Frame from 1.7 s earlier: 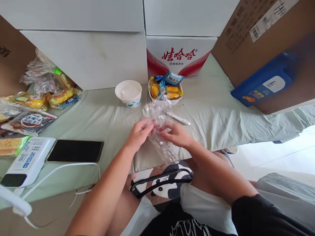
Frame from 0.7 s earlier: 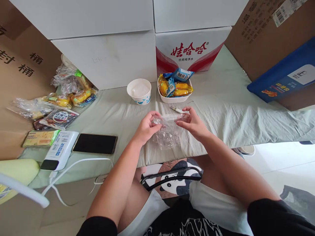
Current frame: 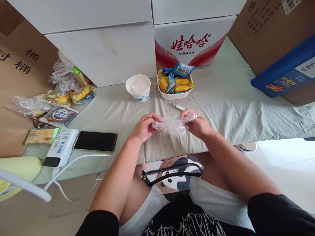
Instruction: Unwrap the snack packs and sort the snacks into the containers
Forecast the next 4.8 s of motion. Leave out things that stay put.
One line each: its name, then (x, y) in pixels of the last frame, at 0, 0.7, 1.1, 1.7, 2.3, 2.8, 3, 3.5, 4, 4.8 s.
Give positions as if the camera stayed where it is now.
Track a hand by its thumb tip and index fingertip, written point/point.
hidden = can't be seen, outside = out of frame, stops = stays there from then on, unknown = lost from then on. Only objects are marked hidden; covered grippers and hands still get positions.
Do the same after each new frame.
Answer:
clear plastic wrap: (171, 125) (169, 124) (133, 103) (138, 95) (142, 87) stops
white-handled knife: (179, 108) (179, 108) (179, 108) (179, 108) (179, 108) (179, 108) (179, 108) (179, 108) (181, 110) (164, 117)
blue and yellow snack bundle: (83, 94) (83, 94) (83, 94) (83, 94) (84, 94) (126, 105) (151, 111) (166, 120) (161, 118) (154, 109)
clear plastic wrap: (83, 94) (83, 94) (83, 94) (83, 94) (84, 94) (126, 104) (151, 110) (166, 120) (161, 118) (154, 109)
left hand: (158, 118)/(159, 121) (176, 126)/(173, 118) (136, 99)/(132, 100) (148, 96)/(149, 94) (98, 102)/(86, 92) unknown
right hand: (181, 115)/(181, 119) (172, 124)/(172, 122) (172, 118)/(172, 117) (172, 116)/(171, 117) (166, 123)/(166, 124) (168, 124)/(167, 125) (170, 120)/(170, 113) (170, 117)/(167, 115) (180, 116)/(175, 109) (164, 126)/(168, 132)

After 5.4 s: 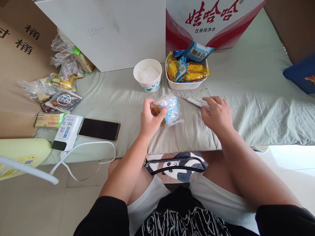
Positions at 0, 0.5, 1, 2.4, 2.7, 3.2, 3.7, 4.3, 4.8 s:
white container of snacks: (187, 71) (187, 71) (187, 71) (264, 30) (265, 10) (265, 10) hidden hidden hidden
blue and yellow snack bundle: (167, 109) (163, 112) (165, 117) stops
clear plastic wrap: (168, 109) (164, 112) (167, 116) stops
green-edged wrapped cracker pack: (83, 60) (83, 60) (83, 60) (83, 60) (83, 60) (83, 60) (80, 66) (78, 73) (76, 83)
left hand: (166, 106)/(156, 104) (138, 110)/(135, 102) (137, 108)/(137, 104) (201, 76)/(198, 69) (201, 78)/(198, 70) (170, 90)/(178, 85) (112, 120)/(122, 129) (102, 114)/(110, 121) (76, 112)/(81, 103)
right hand: (203, 107)/(200, 101) (194, 115)/(188, 116) (196, 83)/(203, 79) (267, 40)/(256, 44) (256, 27)/(247, 28) (211, 72)/(206, 67) (54, 71)/(45, 72) (86, 78)/(87, 74) (90, 90)/(86, 87)

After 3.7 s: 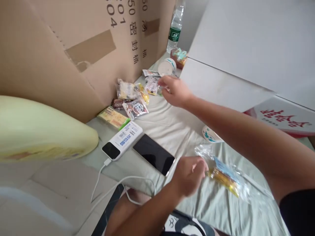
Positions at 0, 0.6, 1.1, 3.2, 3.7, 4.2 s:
pink translucent bowl: (179, 59) (179, 59) (179, 59) hidden (150, 37) (288, 134)
green-edged wrapped cracker pack: (166, 88) (159, 91) (160, 100) (167, 108) stops
wrapped gold snack bars: hidden hidden hidden hidden (153, 36) (312, 159)
pale green wrapped snack pack: (180, 54) (180, 54) (180, 54) hidden hidden (294, 119)
left hand: (204, 163)/(206, 175) (206, 155)/(205, 163) (161, 129)/(174, 126) (162, 131)/(166, 126) (169, 132)/(173, 128) (203, 143)/(201, 141)
right hand: (165, 90)/(157, 87) (161, 97)/(160, 93) (164, 109)/(158, 103) unknown

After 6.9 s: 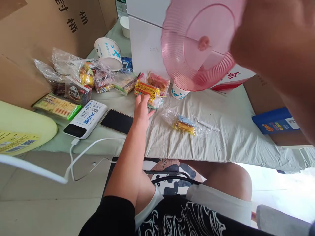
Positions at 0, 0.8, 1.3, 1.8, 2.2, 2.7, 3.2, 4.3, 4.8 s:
blue and yellow snack bundle: (185, 125) (185, 125) (187, 123) (185, 124) (188, 123) (186, 127) (185, 130) hidden (214, 110)
clear plastic wrap: (182, 123) (182, 123) (188, 124) (186, 123) (190, 123) (183, 130) (181, 140) (187, 127) (207, 110)
pink translucent bowl: (203, 41) (225, 104) stops
left hand: (150, 92)/(146, 94) (176, 116)/(174, 108) (177, 121)/(177, 120) (173, 120)/(172, 110) (177, 116)/(177, 118) (183, 124)/(175, 137) (187, 126)/(184, 129) (176, 121)/(174, 117) (179, 119)/(177, 120)
right hand: (235, 40)/(230, 2) (227, 121)/(228, 119) (206, 128)/(202, 127) (202, 129)/(199, 122) (211, 128)/(205, 129) (197, 133)/(195, 135) (191, 135)/(186, 124) unknown

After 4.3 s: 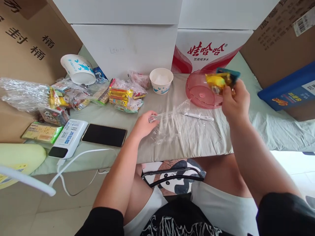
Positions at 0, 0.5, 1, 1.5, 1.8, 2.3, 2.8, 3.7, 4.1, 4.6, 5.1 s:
clear plastic wrap: (173, 125) (184, 103) (180, 122) (170, 118) (167, 122) (168, 118) (173, 125) (163, 126) (166, 143) (172, 122) (175, 130)
left hand: (158, 121)/(157, 117) (159, 119)/(157, 120) (164, 116)/(159, 119) (160, 116)/(156, 119) (153, 129)/(152, 118) (158, 123)/(153, 124) (154, 123)/(148, 124) (152, 116)/(153, 117) (162, 120)/(160, 116) (171, 121)/(168, 119) (160, 113)/(162, 120)

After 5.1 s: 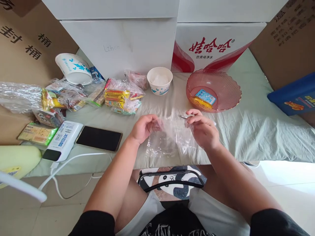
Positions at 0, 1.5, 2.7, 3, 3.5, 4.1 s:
clear plastic wrap: (172, 136) (175, 117) hidden hidden hidden hidden
wrapped gold snack bars: (117, 98) (117, 98) (117, 98) (117, 98) (135, 95) (167, 120)
left hand: (157, 117)/(159, 124) (167, 124)/(163, 114) (153, 112)/(154, 117) (134, 112)/(132, 117) (130, 119)/(130, 124) (172, 120)/(166, 115)
right hand: (193, 121)/(187, 124) (179, 124)/(182, 121) (154, 80)/(159, 79) (136, 77)/(140, 68) (140, 108)/(138, 93) (177, 123)/(172, 124)

